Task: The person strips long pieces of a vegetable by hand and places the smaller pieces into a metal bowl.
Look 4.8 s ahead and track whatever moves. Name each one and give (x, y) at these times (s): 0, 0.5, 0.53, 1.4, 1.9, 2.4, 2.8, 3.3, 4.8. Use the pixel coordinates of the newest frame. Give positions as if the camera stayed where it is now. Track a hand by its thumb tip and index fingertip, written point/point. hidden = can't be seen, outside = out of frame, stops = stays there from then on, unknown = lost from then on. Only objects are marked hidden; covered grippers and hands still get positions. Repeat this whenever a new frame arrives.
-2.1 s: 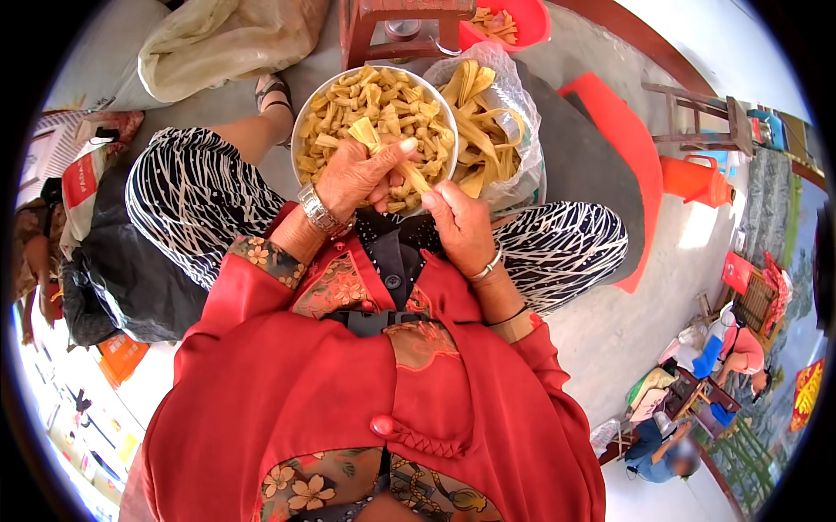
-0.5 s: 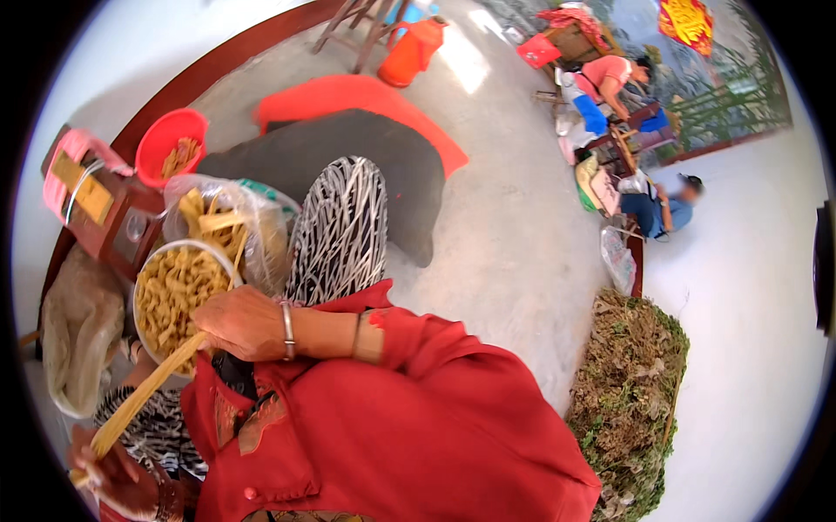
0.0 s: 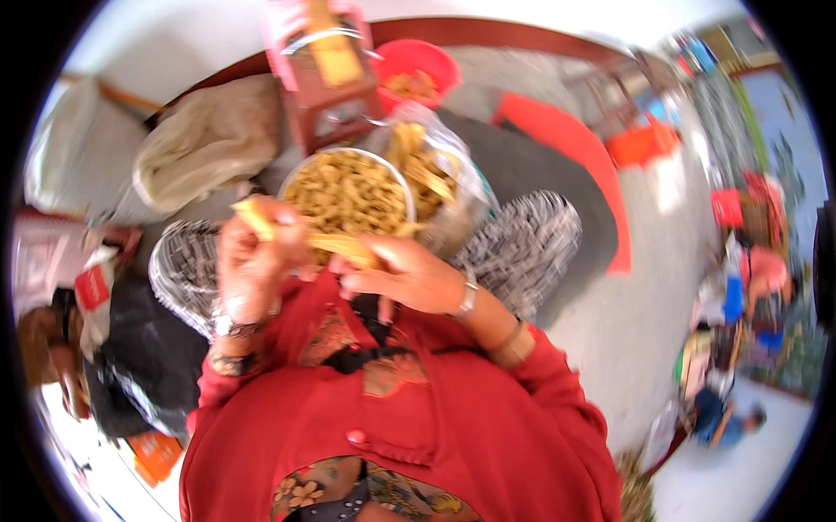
long yellow vegetable strip: (333, 244) (342, 121) (336, 103) (335, 21) (386, 86) (333, 194) (330, 176) (320, 166) (340, 161)
left hand: (292, 225)/(293, 216) (308, 116)/(314, 116) (304, 98)/(311, 99) (309, 22)/(310, 24) (353, 178)/(344, 178) (325, 168)/(357, 174) (337, 184)/(338, 186) (321, 162)/(319, 157) (279, 133)/(320, 134)
right hand: (347, 280)/(336, 264) (363, 115)/(362, 146) (360, 95)/(362, 127) (353, 20)/(360, 33) (380, 65)/(377, 87) (306, 259)/(297, 249) (334, 152)/(329, 161) (330, 157)/(328, 179) (366, 163)/(370, 165)

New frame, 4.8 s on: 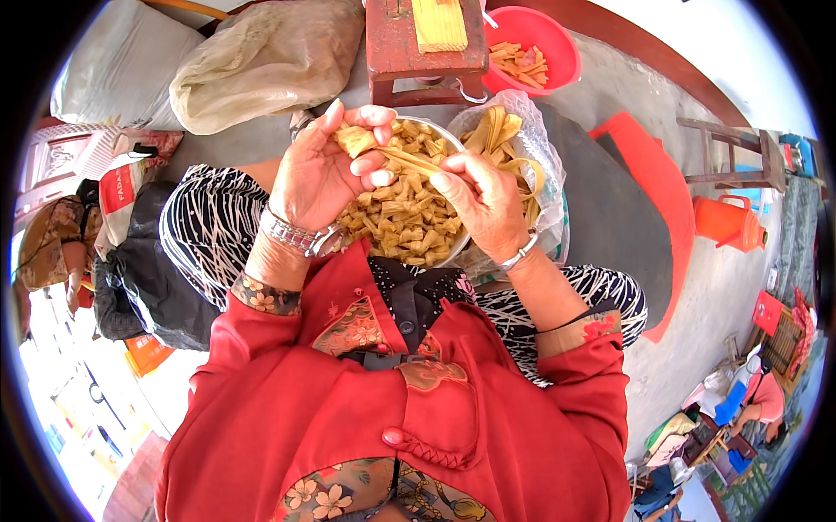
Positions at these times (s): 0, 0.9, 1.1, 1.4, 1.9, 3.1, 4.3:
long yellow vegetable strip: (408, 159) (389, 144) (392, 136) outside (494, 7) (446, 266) (429, 260)
left hand: (332, 101)/(390, 114) (364, 127)/(366, 125) (342, 104)/(344, 102) outside (405, 42)/(399, 55) (413, 291)/(417, 275) (430, 246)/(447, 228)
right hand: (441, 172)/(445, 170) (399, 161)/(410, 177) (418, 149)/(430, 164) (481, 7)/(490, 41) (499, 16)/(495, 45) (336, 362)/(325, 351) (447, 252)/(437, 242)

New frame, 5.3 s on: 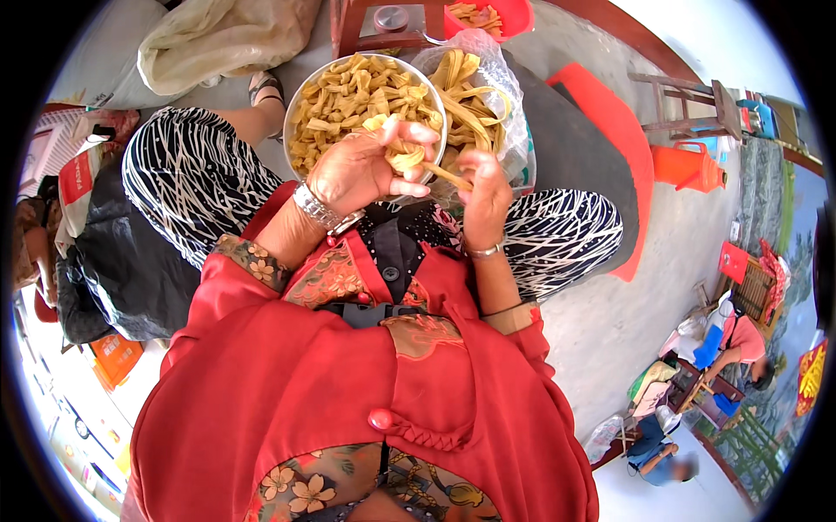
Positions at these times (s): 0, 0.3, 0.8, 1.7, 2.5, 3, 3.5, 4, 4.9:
long yellow vegetable strip: (425, 164) (411, 167) (399, 169) (391, 180) (341, 191) (366, 188) (354, 201) (350, 179) (358, 203)
left hand: (391, 117)/(432, 136) (397, 121)/(417, 143) (399, 142)/(396, 149) (346, 177)/(336, 177) (254, 228)/(239, 225) (266, 229)/(248, 216) (237, 244)/(234, 228) (212, 183)/(213, 175) (224, 171)/(230, 167)
right hand: (480, 162)/(461, 166) (423, 182)/(435, 179) (411, 179)/(423, 175) (439, 182)/(444, 182) (440, 157)/(440, 145) (463, 161)/(470, 153) (492, 132)/(487, 129) (506, 124)/(498, 119) (500, 132)/(491, 130)

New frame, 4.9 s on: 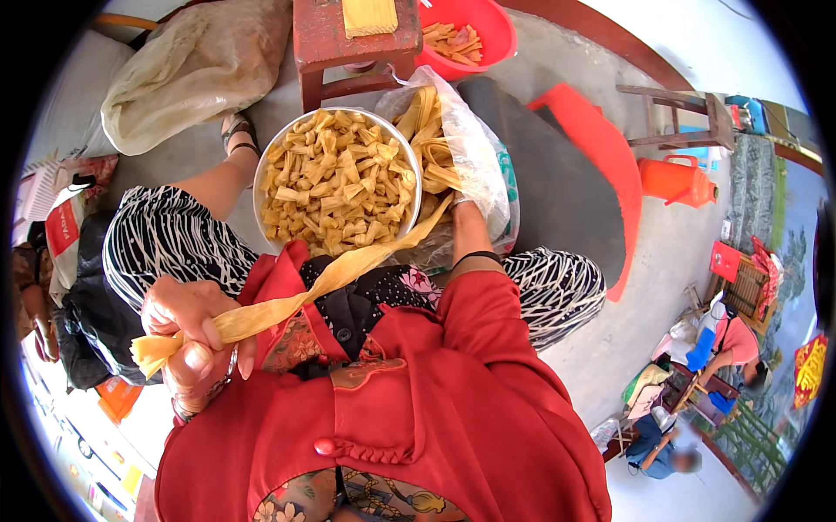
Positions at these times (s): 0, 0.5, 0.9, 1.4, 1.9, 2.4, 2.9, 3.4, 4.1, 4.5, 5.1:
long yellow vegetable strip: (333, 277) (310, 299) (295, 303) (321, 282) (385, 275) outside outside (424, 62) (335, 213) (308, 230) (317, 271)
left hand: (196, 358)/(198, 331) (189, 435)/(186, 404) (179, 440)/(172, 409) (187, 420)/(181, 382) (322, 279)/(321, 251) outside outside (343, 158)/(322, 143) (301, 190)/(308, 215) (304, 260)/(300, 249) (301, 267)/(323, 228)
right hand: (482, 165)/(473, 163) (469, 193)/(459, 193) (451, 247)/(439, 239) (439, 251)/(424, 242) (461, 215)/(436, 165) (417, 8)/(434, 37) outside (435, 42)/(425, 56) (335, 252)/(317, 241) (329, 208)/(331, 222) (330, 257)/(320, 248)

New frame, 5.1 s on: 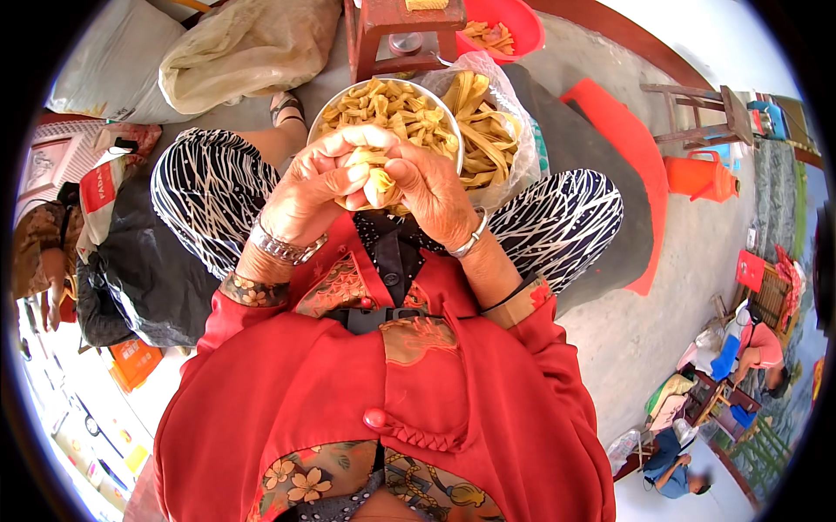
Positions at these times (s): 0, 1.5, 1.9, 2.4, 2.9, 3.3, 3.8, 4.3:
long yellow vegetable strip: (375, 179) (389, 165) (377, 160) (391, 27) outside (479, 62) (331, 213) (420, 170)
short knotted yellow piece: hidden hidden hidden hidden outside (360, 108) hidden hidden
left hand: (364, 165)/(386, 139) (365, 136)/(396, 151) (369, 147)/(370, 145) (344, 2)/(347, 9) outside (365, 114)/(354, 102) (426, 146)/(451, 173) (413, 166)/(423, 147)
right hand: (389, 164)/(376, 168) (412, 183)/(426, 176) (390, 174)/(396, 178) (427, 39)/(443, 55) outside/(487, 7) (485, 52)/(474, 74) (337, 227)/(352, 219) (435, 147)/(431, 153)

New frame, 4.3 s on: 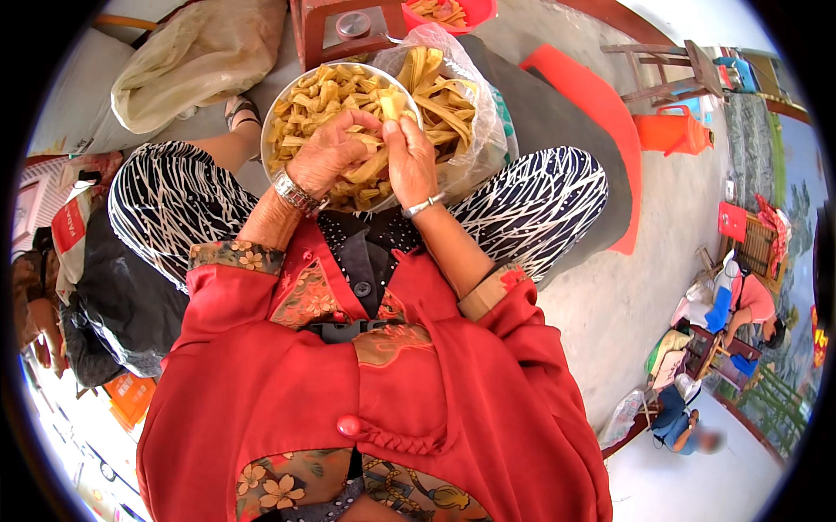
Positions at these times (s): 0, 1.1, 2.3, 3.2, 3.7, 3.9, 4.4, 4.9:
long yellow vegetable strip: (379, 150) (410, 151) (379, 146) (379, 159) (381, 140) (384, 161) (377, 195) (406, 188)
left hand: (370, 147)/(379, 127) (401, 154)/(423, 136) (370, 108)/(407, 127) (358, 132)/(357, 136) (346, 116)/(348, 118) (349, 152)/(346, 152) (339, 224)/(332, 222) (356, 238)/(349, 232)
right hand: (391, 124)/(388, 132) (435, 131)/(404, 148) (409, 156)/(405, 166) (401, 173)/(410, 189) (411, 151)/(416, 151) (421, 164)/(424, 167) (420, 179)/(419, 164) (451, 147)/(451, 135)

